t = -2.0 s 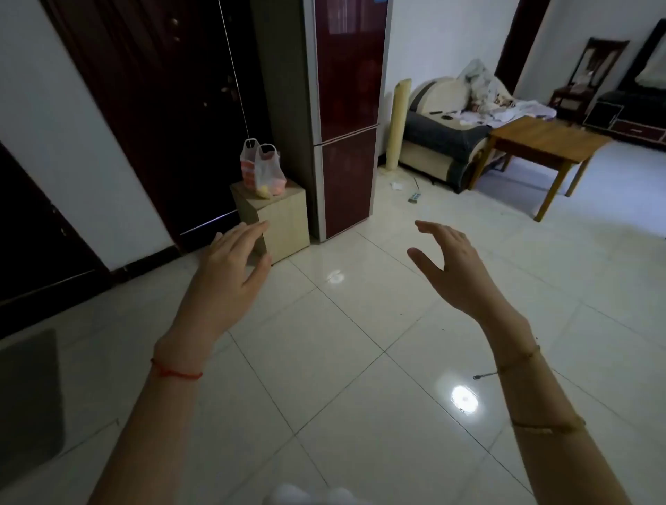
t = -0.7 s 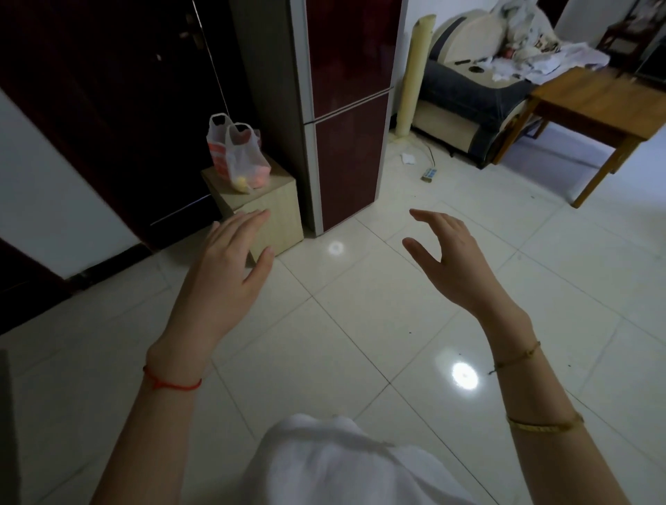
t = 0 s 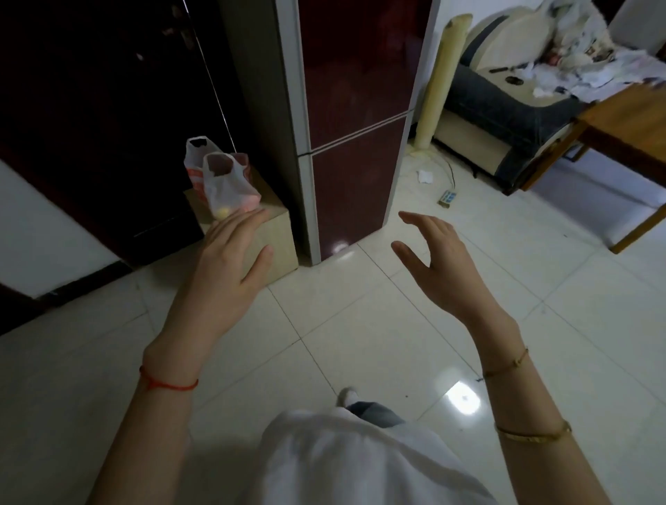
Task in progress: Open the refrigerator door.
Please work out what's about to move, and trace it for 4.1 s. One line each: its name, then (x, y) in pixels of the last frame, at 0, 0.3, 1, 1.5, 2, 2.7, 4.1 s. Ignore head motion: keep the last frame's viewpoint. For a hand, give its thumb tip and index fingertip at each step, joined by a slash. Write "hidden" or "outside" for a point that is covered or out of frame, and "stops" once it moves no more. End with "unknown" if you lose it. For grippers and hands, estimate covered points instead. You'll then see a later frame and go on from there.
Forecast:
dark red upper refrigerator door: (359, 62) (359, 62) (359, 62) (359, 62) (359, 62) outside (427, 7)
left hand: (268, 247)/(272, 208) (271, 197)/(266, 164) (240, 109)/(234, 89) (256, 93)/(249, 77) (282, 67)/(268, 56) (284, 62)/(277, 54) (355, 62)/(352, 33)
right hand: (395, 243)/(401, 213) (375, 181)/(377, 159) (311, 102)/(313, 87) (308, 76)/(310, 62) outside outside (387, 18)/outside

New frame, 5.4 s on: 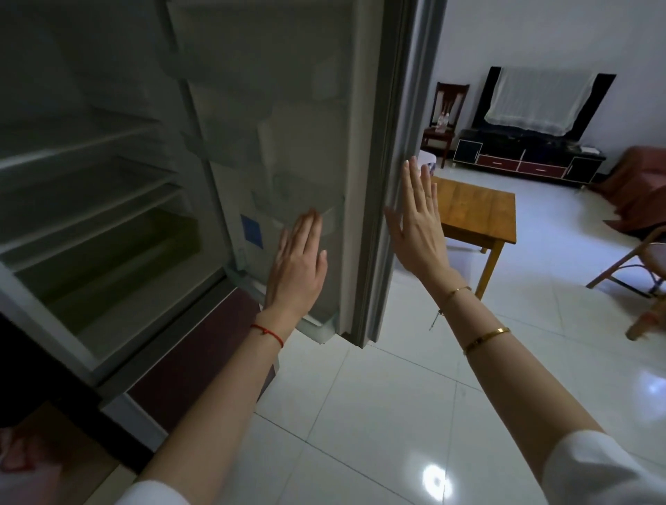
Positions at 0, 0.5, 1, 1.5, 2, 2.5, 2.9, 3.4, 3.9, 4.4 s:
dark red upper refrigerator door: (307, 161) (324, 142) (325, 126) (318, 118) (324, 114) (333, 111) (350, 116) stops
left hand: (322, 248)/(315, 212) (364, 215)/(359, 183) (376, 188)/(374, 162) (381, 171)/(380, 148) (377, 155)/(370, 140) (375, 155)/(367, 137) (367, 169)/(351, 149) (339, 236)/(316, 225) (296, 351)/(262, 359) (164, 448)/(114, 462)
right hand: (392, 202)/(411, 166) (408, 169)/(429, 137) (410, 146)/(429, 120) (405, 129)/(418, 108) (398, 121)/(404, 102) (395, 125)/(398, 106) (392, 146)/(392, 124) (358, 203)/(345, 191) (304, 269)/(287, 260) (203, 336)/(184, 326)

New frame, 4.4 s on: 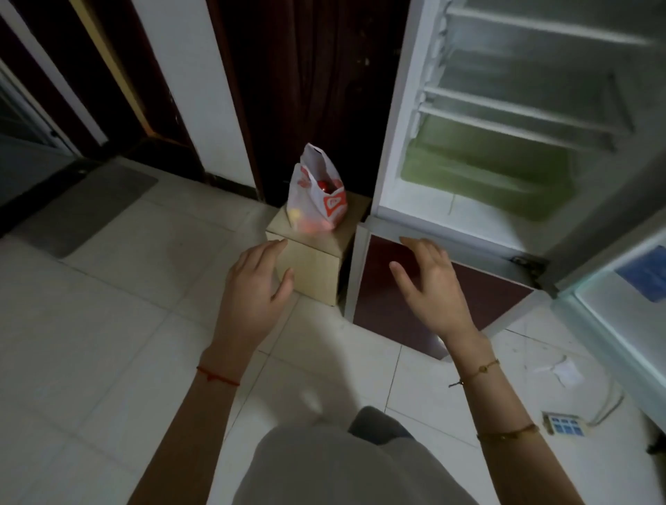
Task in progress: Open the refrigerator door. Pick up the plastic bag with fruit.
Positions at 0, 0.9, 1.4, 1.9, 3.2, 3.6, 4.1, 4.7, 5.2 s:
white and red plastic bag of fruit: (315, 196) (315, 196) (315, 196) (320, 199) (290, 228) (309, 210) (338, 201) (432, 204) (463, 203)
round orange: hidden hidden hidden hidden (284, 172) (303, 150) (329, 136) (455, 147) (509, 149)
round orange: hidden hidden hidden hidden (285, 200) (293, 184) (317, 177) (447, 188) (464, 197)
left hand: (290, 270)/(284, 243) (271, 151)/(267, 144) (293, 148)/(289, 146) (303, 158)/(302, 168) (262, 145)/(267, 140) (269, 127)/(278, 116) (313, 89)/(329, 73) (435, 78)/(453, 65) (478, 80)/(498, 68)
right hand: (395, 264)/(402, 243) (324, 142)/(324, 130) (320, 120)/(322, 115) (311, 143)/(313, 139) (321, 162)/(318, 161) (345, 139)/(338, 139) (407, 118)/(400, 113) (548, 97)/(540, 93) (601, 110)/(595, 108)

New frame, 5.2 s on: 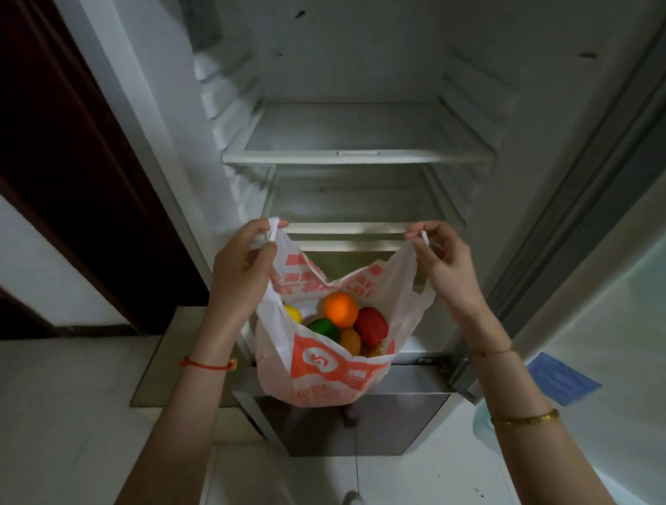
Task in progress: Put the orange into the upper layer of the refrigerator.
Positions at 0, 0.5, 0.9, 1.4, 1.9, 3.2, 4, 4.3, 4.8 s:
white and red plastic bag of fruit: (335, 331) (333, 339) (321, 341) (316, 334) (323, 333) (321, 328) (324, 332) (331, 337) (331, 332)
round orange: (339, 309) (330, 314) (322, 313) (319, 318) (326, 315) (269, 110) (263, 115) stops
orange with a small stem: hidden (304, 372) (295, 376) (286, 371) (287, 364) hidden hidden (292, 363) hidden
round orange: (307, 395) (337, 378) (328, 382) (320, 378) (319, 370) hidden hidden (326, 366) hidden
left hand: (268, 244)/(286, 223) (267, 300)/(278, 284) (260, 311)/(269, 288) (256, 312)/(264, 290) (261, 303)/(270, 281) (262, 271)/(270, 247) (258, 290)/(271, 267) (261, 304)/(268, 278) (251, 313)/(258, 288)
right hand: (417, 236)/(411, 232) (396, 294)/(403, 287) (328, 314)/(330, 311) (311, 321)/(315, 300) (317, 323)/(336, 297) (260, 129)/(284, 93) (292, 228)/(301, 231) (302, 348)/(296, 341) (288, 361)/(278, 354)

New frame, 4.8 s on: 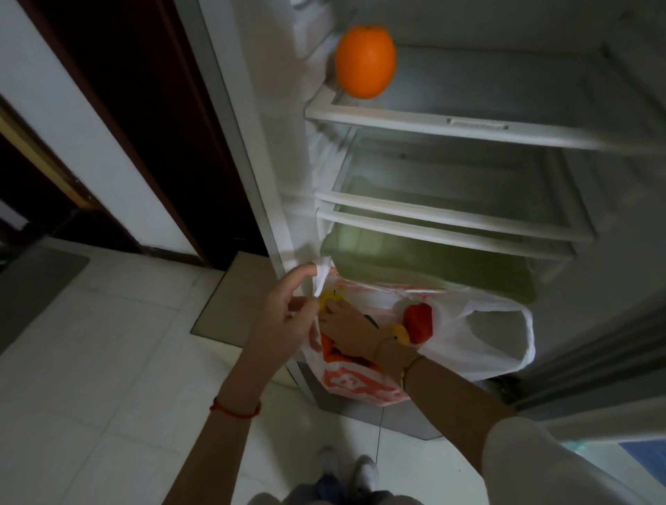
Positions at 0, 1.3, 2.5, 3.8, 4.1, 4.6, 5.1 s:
white and red plastic bag of fruit: (395, 338) (387, 348) (389, 343) (394, 352) (397, 351) (400, 348) (408, 344)
small flattened orange: hidden (349, 307) (430, 74) stops
orange with a small stem: hidden hidden hidden hidden (346, 329) (427, 238) (529, 58)
left hand: (311, 298)/(323, 271) (318, 282)/(337, 257) (337, 264)/(354, 238) (316, 316)/(333, 284) (324, 301)/(340, 270) (351, 262)/(367, 239) (362, 252)/(380, 227)
right hand: (337, 342)/(328, 332) (339, 328)/(354, 282) (421, 68)/(463, 50) (346, 361)/(335, 357) (345, 353)/(351, 302) (422, 266)/(448, 220) (552, 50)/(573, 11)

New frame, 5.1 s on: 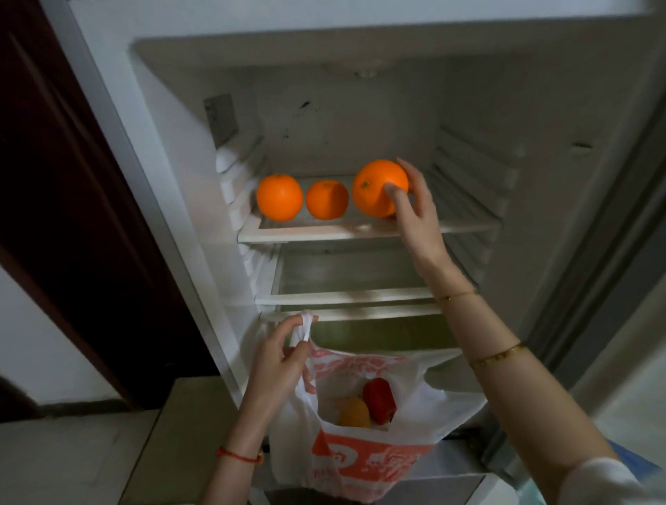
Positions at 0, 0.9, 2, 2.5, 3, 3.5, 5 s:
white and red plastic bag of fruit: (364, 419) (365, 416) (364, 425) (360, 426) (361, 432) (366, 423) (363, 416)
round orange: hidden hidden (348, 474) (337, 425) (362, 334) (418, 194) (426, 197)
left hand: (305, 343)/(315, 316) (297, 346)/(303, 320) (294, 416)/(308, 380) (293, 403)/(298, 366) (302, 368)/(307, 338) (314, 343)/(328, 323) (296, 364)/(304, 336)
right hand: (390, 185)/(395, 162) (357, 202)/(390, 190) (342, 472)/(339, 470) (346, 453)/(339, 400) (364, 354)/(370, 306) (401, 216)/(437, 166) (401, 260)/(403, 248)

